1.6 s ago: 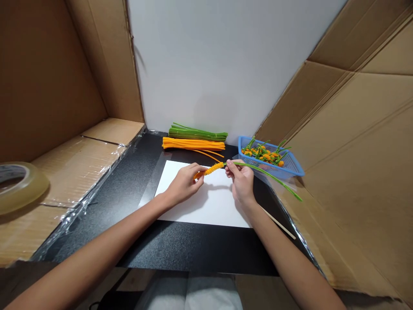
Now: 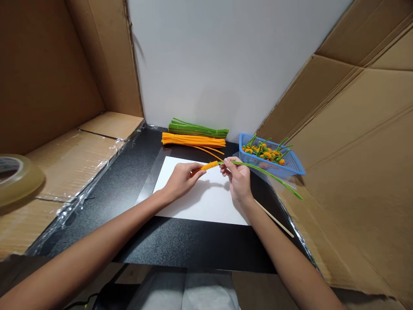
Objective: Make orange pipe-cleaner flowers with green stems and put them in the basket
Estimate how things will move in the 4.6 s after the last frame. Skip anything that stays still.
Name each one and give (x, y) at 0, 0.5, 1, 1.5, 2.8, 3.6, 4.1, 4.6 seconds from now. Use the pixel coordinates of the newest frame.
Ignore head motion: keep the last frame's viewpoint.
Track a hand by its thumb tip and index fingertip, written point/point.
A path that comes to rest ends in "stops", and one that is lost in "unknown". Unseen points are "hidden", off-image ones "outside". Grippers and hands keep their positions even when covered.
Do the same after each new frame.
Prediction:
green pipe cleaner stem: (263, 171) (263, 169) (260, 170) (252, 170) (247, 164) (257, 166) (257, 159) (255, 163)
left hand: (206, 171)/(207, 170) (204, 172)/(205, 174) (206, 176)/(202, 180) (206, 175)/(202, 179) (205, 177)/(201, 180) (203, 175)/(202, 173) (201, 176)/(201, 179) (203, 175)/(199, 178)
right hand: (224, 159)/(225, 163) (222, 159)/(223, 162) (212, 166)/(215, 167) (210, 167)/(212, 170) (209, 168)/(211, 171) (222, 160)/(223, 164) (222, 159)/(224, 163) (217, 162)/(219, 166)

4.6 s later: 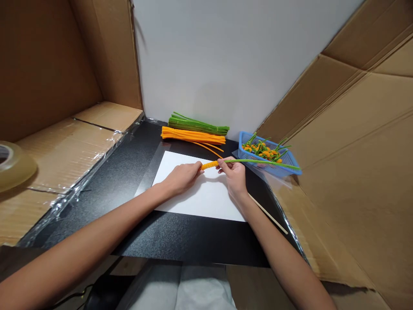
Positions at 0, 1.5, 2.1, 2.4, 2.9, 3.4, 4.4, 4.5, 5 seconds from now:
coiled orange pipe cleaner: (206, 166) (204, 167) (204, 166) (205, 168) (208, 160) (210, 157) (207, 165) (207, 165) (200, 159)
green pipe cleaner stem: (256, 161) (237, 146) (237, 149) (236, 149) (250, 152) (243, 163) (228, 178) (231, 182) (223, 168)
left hand: (202, 171)/(198, 174) (204, 171)/(201, 173) (203, 170)/(201, 174) (205, 171)/(200, 173) (201, 170)/(199, 163) (201, 159)/(199, 157) (213, 167)/(212, 164) (212, 168)/(212, 163) (193, 159)/(191, 155)
right hand: (217, 159)/(219, 163) (209, 164)/(212, 165) (208, 165)/(210, 166) (210, 164)/(213, 164) (223, 158)/(227, 159) (229, 152)/(225, 162) (212, 167)/(208, 165) stops

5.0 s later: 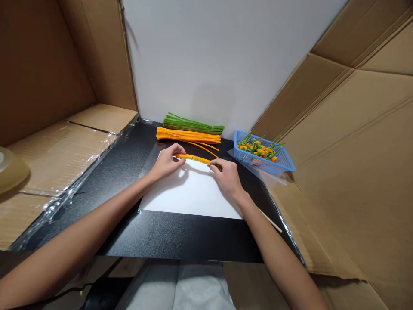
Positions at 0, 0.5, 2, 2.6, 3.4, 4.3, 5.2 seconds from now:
coiled orange pipe cleaner: (195, 158) (195, 168) (195, 166) (195, 170) (197, 170) stops
green pipe cleaner stem: (217, 167) (212, 171) (210, 172) (206, 172) (210, 175) (215, 174) (218, 180)
left hand: (188, 159)/(186, 155) (185, 168)/(184, 168) (187, 166)/(190, 166) (192, 172)/(195, 170) (188, 172)/(194, 173) (190, 170)/(192, 171) (190, 168)/(192, 167)
right hand: (209, 166)/(206, 165) (204, 170)/(200, 172) (203, 172)/(199, 172) (200, 173)/(195, 172) (202, 172)/(197, 175) (205, 169)/(202, 172) (200, 173)/(198, 163)

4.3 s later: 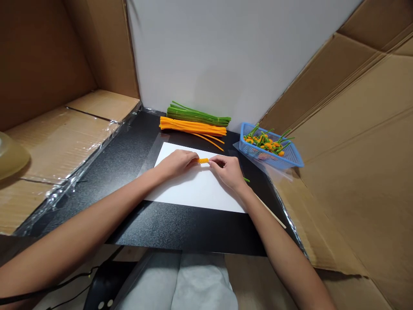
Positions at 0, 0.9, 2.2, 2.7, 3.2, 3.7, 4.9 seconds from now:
coiled orange pipe cleaner: (202, 161) (204, 161) (202, 161) (201, 161) (201, 162) (201, 161) (208, 167)
right hand: (210, 161)/(207, 164) (204, 165)/(203, 155) (206, 164)/(203, 161) (205, 165)/(202, 162) (205, 164)/(202, 164) (206, 163)/(204, 161) (201, 165)/(199, 167)

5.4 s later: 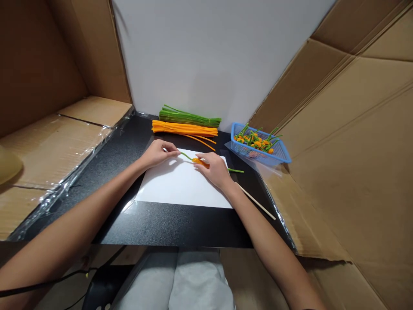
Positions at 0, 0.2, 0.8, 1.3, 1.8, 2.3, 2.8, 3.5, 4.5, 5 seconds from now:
coiled orange pipe cleaner: (201, 163) (200, 160) (184, 159) (185, 158) (187, 157) (189, 156) (191, 158) (190, 160) (170, 146) (178, 174)
green pipe cleaner stem: (208, 165) (204, 161) (188, 161) (191, 164) (196, 159) (201, 157) (205, 161) (203, 161) (190, 153) (192, 183)
left hand: (180, 152)/(178, 155) (181, 154)/(181, 148) (188, 165)/(192, 157) (188, 166)/(186, 166) (178, 155)/(181, 156) (175, 154)/(177, 151) (178, 156)/(180, 150) (179, 158)/(178, 156) (157, 121)/(162, 129) (181, 135)/(197, 151)
right hand: (196, 164)/(195, 158) (200, 162)/(199, 159) (198, 162)/(194, 166) (200, 166)/(200, 174) (209, 160)/(210, 168) (215, 158)/(214, 164) (203, 163)/(201, 161) (200, 163)/(200, 159) (222, 146)/(221, 146) (203, 154)/(204, 153)

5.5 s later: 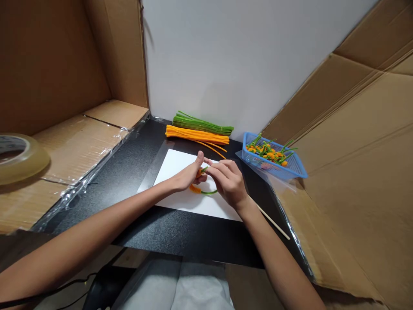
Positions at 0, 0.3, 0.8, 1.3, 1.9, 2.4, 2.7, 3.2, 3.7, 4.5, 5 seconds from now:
coiled orange pipe cleaner: (193, 186) (193, 188) (199, 177) (195, 171) (198, 176) (199, 181) (197, 178) (199, 175) (199, 171) (200, 168) (199, 166)
green pipe cleaner stem: (206, 193) (206, 194) (212, 192) (208, 188) (212, 186) (214, 188) (212, 187) (213, 187) (211, 184) (212, 183) (214, 181)
left hand: (203, 150)/(213, 170) (208, 154)/(209, 177) (213, 171)/(209, 167) (207, 162)/(204, 159) (207, 169)/(211, 163) (207, 170)/(210, 169) (207, 166)/(208, 164) (207, 169)/(208, 164) (200, 168)/(205, 166) (199, 170)/(207, 164) (199, 169)/(207, 163)
right hand: (209, 174)/(202, 172) (207, 175)/(200, 176) (216, 165)/(214, 168) (212, 165)/(216, 162) (221, 167)/(215, 166) (219, 168)/(210, 168) (212, 166)/(212, 165) (214, 165)/(212, 167) (215, 164)/(214, 166) (218, 163)/(214, 163) (223, 161)/(218, 162)

